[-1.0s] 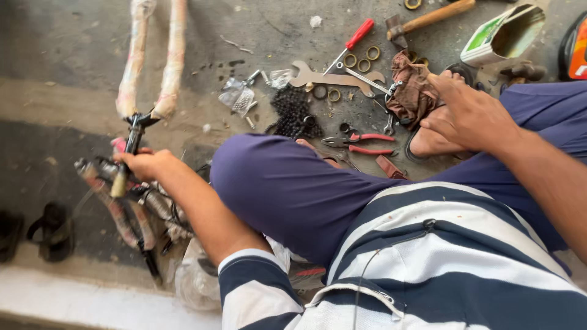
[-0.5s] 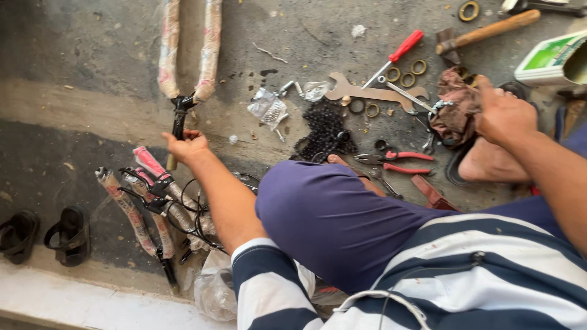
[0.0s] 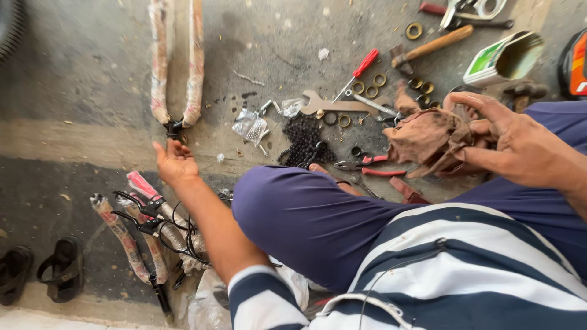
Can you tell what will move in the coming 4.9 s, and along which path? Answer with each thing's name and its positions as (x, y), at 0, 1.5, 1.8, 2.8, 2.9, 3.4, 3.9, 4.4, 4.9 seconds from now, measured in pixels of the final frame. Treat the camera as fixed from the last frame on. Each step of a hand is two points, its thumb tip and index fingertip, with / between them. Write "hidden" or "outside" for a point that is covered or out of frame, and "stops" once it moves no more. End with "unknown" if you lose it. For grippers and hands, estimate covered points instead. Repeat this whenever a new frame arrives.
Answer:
bicycle fork with wrapped legs and black stem: (175, 101) (191, 112) stops
brown cloth rag: (436, 139) (311, 103) (392, 104) (364, 114) (318, 120) (366, 124) (352, 137) (405, 148) (397, 118)
left hand: (147, 138)/(159, 138) (297, 108)/(311, 95) (378, 120)/(358, 94) (349, 118)/(354, 102) (307, 126)/(305, 107) (342, 111)/(353, 100) (331, 125)/(340, 118) (451, 146)/(453, 125) (449, 128)/(464, 114)
right hand: (460, 158)/(455, 98) (413, 136)/(388, 113) (383, 139)/(370, 99) (404, 170)/(381, 163) (409, 172)/(381, 159) (406, 171)/(384, 164) (408, 167)/(394, 159) (407, 167)/(393, 161) (396, 155)/(381, 145)

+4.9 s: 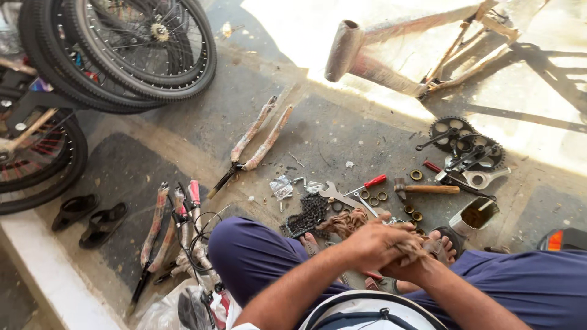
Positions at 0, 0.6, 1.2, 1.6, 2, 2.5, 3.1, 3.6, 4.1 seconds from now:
brown cloth rag: (376, 234) (370, 223) (372, 195) (367, 206) (342, 194) (368, 210) (347, 210) (332, 211) (346, 196)
left hand: (403, 252)/(418, 248) (379, 214)/(373, 194) (367, 198)/(367, 184) (363, 200)/(367, 191) (330, 179)/(350, 183) (365, 211)/(369, 206) (345, 207)/(353, 204) (330, 207)/(337, 205) (346, 201)/(350, 195)
right hand: (370, 270)/(362, 256) (375, 235)/(369, 194) (418, 210)/(367, 192) (392, 220)/(370, 197) (401, 214)/(352, 219) (378, 235)/(353, 220) (361, 240)/(352, 221) (347, 258)/(347, 215) (381, 228)/(341, 216)

